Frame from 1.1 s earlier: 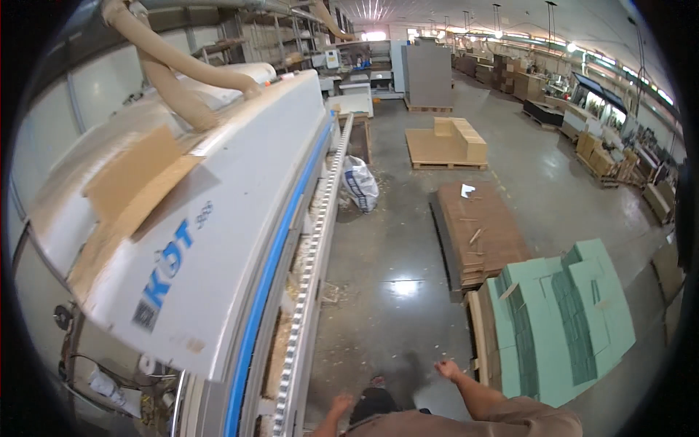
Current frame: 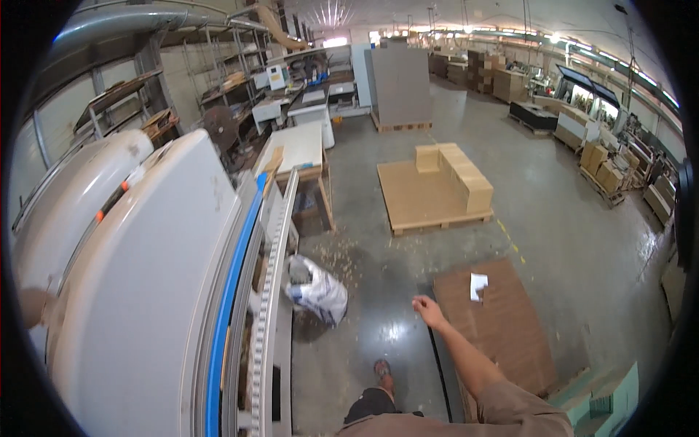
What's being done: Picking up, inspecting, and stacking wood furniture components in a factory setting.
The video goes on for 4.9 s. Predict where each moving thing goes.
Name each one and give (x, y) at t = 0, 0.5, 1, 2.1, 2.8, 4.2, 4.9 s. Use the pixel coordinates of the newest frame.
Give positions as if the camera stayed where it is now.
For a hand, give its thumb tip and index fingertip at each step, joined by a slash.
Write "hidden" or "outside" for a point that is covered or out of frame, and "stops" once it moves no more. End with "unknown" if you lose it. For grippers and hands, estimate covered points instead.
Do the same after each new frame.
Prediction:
light wood-grain board: hidden (277, 152) (277, 152) (277, 152) (277, 152) (299, 151) (300, 151)
long light wood board: hidden (271, 161) (271, 161) (278, 181) (295, 148) stops
long light wood board: hidden hidden (264, 184) (264, 184) (264, 184) (276, 174) (276, 169)
left hand: outside (347, 265)/(346, 267) (363, 211)/(361, 214) (278, 175)/(268, 185) (302, 152)/(294, 154) (282, 166)/(268, 165) (284, 159)/(271, 163)
right hand: (410, 306)/(410, 306) (457, 351)/(457, 354) (411, 209)/(410, 213) (387, 146)/(385, 146) (303, 146)/(293, 143) stops

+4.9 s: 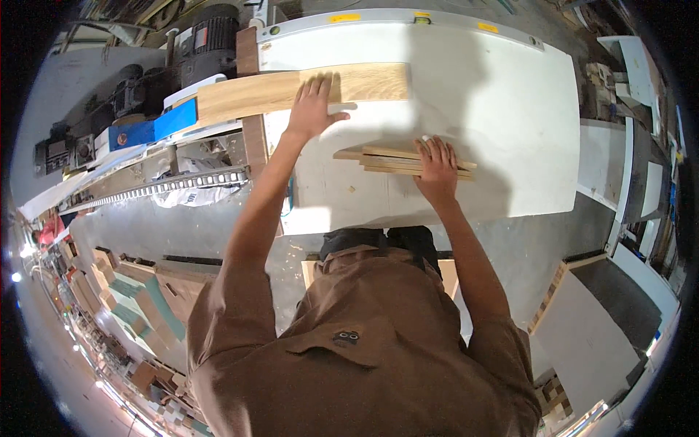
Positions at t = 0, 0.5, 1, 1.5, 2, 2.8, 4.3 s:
light wood-grain board: (415, 155) (415, 157) (420, 159) (418, 161) (418, 161) (416, 163) (444, 166)
long light wood board: (395, 160) (394, 162) (397, 162) (396, 160) (395, 158) (401, 160) (289, 171)
long light wood board: (352, 83) (374, 101) (399, 135) (394, 147) (393, 146) (393, 144) (300, 174)
light wood-grain board: (246, 95) (246, 95) (246, 95) (294, 92) (347, 95) (346, 105) (346, 105)
left hand: (349, 114)/(328, 76) (346, 98)/(352, 83) (384, 136)/(380, 126) (302, 102)/(310, 67) (360, 114)/(366, 71) (360, 142)/(362, 137) (280, 223)/(272, 217)
right hand: (418, 168)/(418, 139) (418, 171)/(418, 144) (418, 169)/(423, 135) (420, 168)/(424, 136) (421, 168)/(422, 136) (416, 170)/(418, 130) (466, 177)/(467, 157)

